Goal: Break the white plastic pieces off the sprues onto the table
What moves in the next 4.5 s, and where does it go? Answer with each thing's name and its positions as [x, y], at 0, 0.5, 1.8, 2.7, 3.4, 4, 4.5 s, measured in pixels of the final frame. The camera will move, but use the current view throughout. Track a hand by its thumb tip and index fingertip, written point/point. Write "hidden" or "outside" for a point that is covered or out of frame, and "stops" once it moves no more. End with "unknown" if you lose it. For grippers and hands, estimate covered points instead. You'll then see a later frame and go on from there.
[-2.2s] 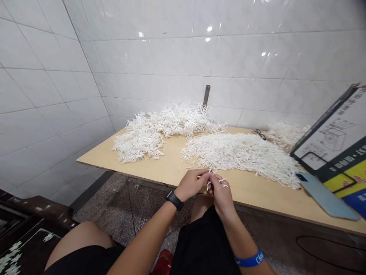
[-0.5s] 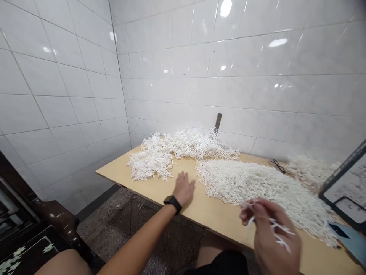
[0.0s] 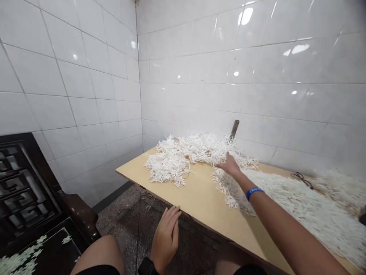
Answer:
white branched plastic sprue: hidden [180, 171] [214, 234] [243, 224] [225, 219] [250, 230] [245, 226]
left hand: [176, 223]/[183, 212] [160, 216]/[165, 210] [210, 219]/[216, 229] [229, 195]/[232, 210] [226, 198]/[221, 213] [211, 183]/[213, 181] [242, 222]/[242, 226]
right hand: [214, 160]/[225, 151] [187, 169]/[184, 171] [214, 239]/[221, 267] [246, 223]/[246, 244] [232, 229]/[236, 255] [252, 234]/[248, 255] [249, 227]/[249, 250]

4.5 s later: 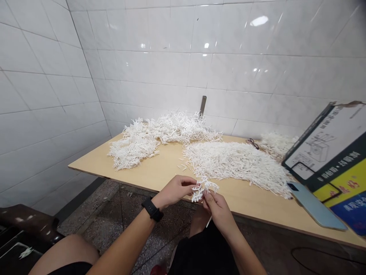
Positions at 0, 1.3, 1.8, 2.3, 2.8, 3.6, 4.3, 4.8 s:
white branched plastic sprue: [204, 189] [191, 197] [190, 199] [185, 201] [198, 189] [194, 199] [197, 191] [196, 192]
left hand: [201, 187]/[202, 190] [196, 178]/[203, 185] [189, 176]/[195, 176] [173, 156]/[177, 157] [192, 161]/[197, 180] [186, 153]/[188, 154] [194, 169]/[190, 179] [196, 167]/[187, 178]
right hand: [205, 190]/[207, 207] [197, 202]/[189, 200] [194, 200]/[195, 212] [189, 203]/[191, 218] [201, 190]/[200, 201] [196, 201]/[194, 214] [200, 189]/[202, 205] [201, 189]/[203, 206]

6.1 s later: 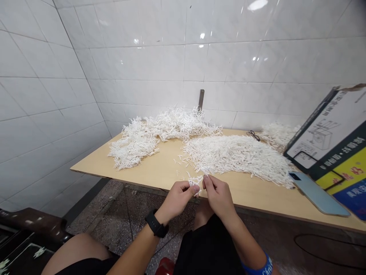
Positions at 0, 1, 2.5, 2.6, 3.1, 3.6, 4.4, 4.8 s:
white branched plastic sprue: [196, 183] [196, 180] [212, 177] [212, 178] [212, 177] [211, 181] [192, 212] [190, 223]
left hand: [200, 186]/[197, 199] [196, 181]/[193, 197] [183, 159]/[183, 163] [181, 158]/[181, 163] [176, 160]/[179, 160] [187, 168]/[188, 169] [185, 197]/[190, 202] [183, 207]/[184, 202]
right hand: [205, 176]/[207, 190] [193, 168]/[193, 177] [211, 166]/[210, 171] [211, 166]/[209, 172] [208, 169]/[209, 173] [211, 171]/[213, 179] [193, 207]/[195, 222] [189, 218]/[192, 228]

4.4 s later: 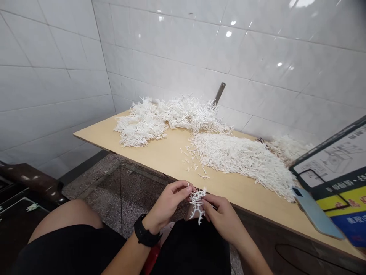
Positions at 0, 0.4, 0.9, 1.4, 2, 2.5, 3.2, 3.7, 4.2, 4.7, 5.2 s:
white branched plastic sprue: [197, 204] [194, 214] [197, 203] [194, 206] [193, 208] [191, 225] [186, 221] [189, 197] [211, 179] [207, 178] [214, 182]
left hand: [194, 188]/[197, 194] [190, 197]/[190, 193] [198, 207]/[197, 184] [193, 195]/[200, 190] [189, 200]/[197, 186] [196, 217]/[204, 197] [194, 192]/[207, 197] [198, 159]/[203, 177] [202, 147]/[199, 134] [209, 146]/[211, 158] [216, 153]/[216, 157]
right hand: [199, 199]/[197, 213] [194, 209]/[195, 219] [196, 196]/[199, 207] [194, 193]/[193, 191] [189, 196]/[189, 198] [180, 214]/[184, 225] [182, 202]/[190, 216] [194, 183]/[201, 198] [215, 167]/[213, 177] [213, 167]/[217, 180] [218, 169]/[216, 180]

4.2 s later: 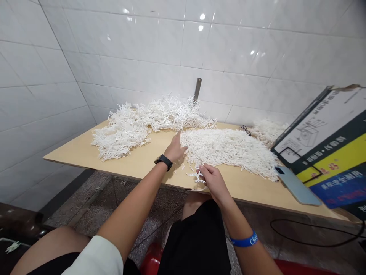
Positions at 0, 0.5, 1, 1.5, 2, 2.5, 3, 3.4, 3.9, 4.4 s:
white branched plastic sprue: [197, 177] [193, 176] [199, 180] [193, 207] [202, 229] hidden hidden hidden hidden hidden
left hand: [187, 146]/[182, 133] [191, 145]/[195, 156] [199, 150]/[201, 154] [178, 147]/[178, 149] [155, 151]/[158, 149] [139, 148]/[145, 147] [138, 147]/[145, 147] [139, 148]/[146, 148] [141, 149]/[147, 150] [130, 146]/[135, 141]
right hand: [199, 165]/[199, 174] [196, 166]/[202, 178] [201, 167]/[202, 177] [194, 187]/[190, 194] [180, 192]/[177, 197] [159, 134]/[157, 132] [176, 149]/[172, 141] [181, 160]/[171, 154] [188, 160]/[176, 156] [143, 146]/[140, 141]

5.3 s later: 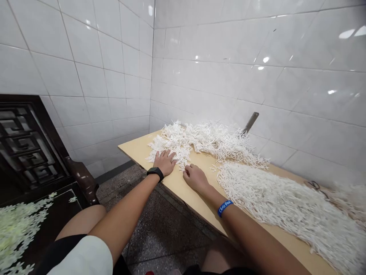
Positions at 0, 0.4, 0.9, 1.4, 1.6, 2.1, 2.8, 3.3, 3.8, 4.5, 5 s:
small white plastic sprig: hidden hidden [185, 170] [201, 205] [209, 195] [210, 194] [206, 207] hidden hidden hidden hidden
right hand: [185, 171]/[185, 174] [192, 174]/[193, 175] [184, 171]/[188, 176] [198, 201]/[203, 211] [209, 196]/[208, 201] [214, 189]/[211, 191] [207, 208]/[203, 207] [232, 176]/[228, 171] [184, 169]/[188, 159] [194, 176]/[198, 186] [205, 198]/[206, 211]

